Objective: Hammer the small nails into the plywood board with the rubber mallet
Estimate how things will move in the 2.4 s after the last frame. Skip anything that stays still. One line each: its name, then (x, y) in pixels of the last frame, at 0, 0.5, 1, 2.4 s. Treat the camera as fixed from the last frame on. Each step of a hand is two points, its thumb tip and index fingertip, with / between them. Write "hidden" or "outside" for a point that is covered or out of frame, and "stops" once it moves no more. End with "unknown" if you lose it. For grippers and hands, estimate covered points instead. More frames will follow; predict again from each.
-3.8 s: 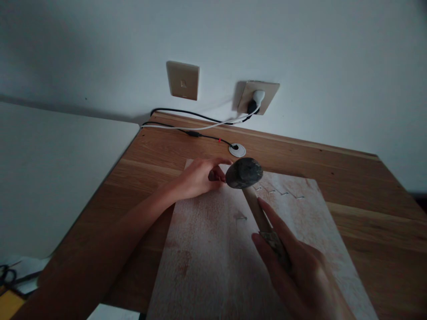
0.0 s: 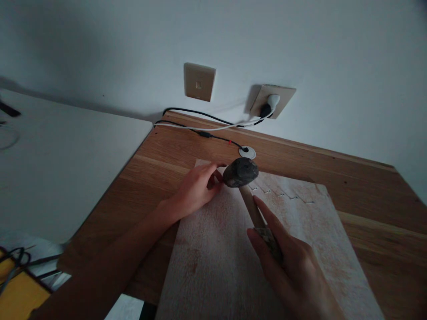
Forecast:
rubber mallet with wooden handle: (251, 203) (250, 203) (248, 205) (334, 279)
right hand: (254, 231)/(253, 198) (253, 231)/(252, 201) (253, 234)/(251, 200) (332, 283)/(313, 276)

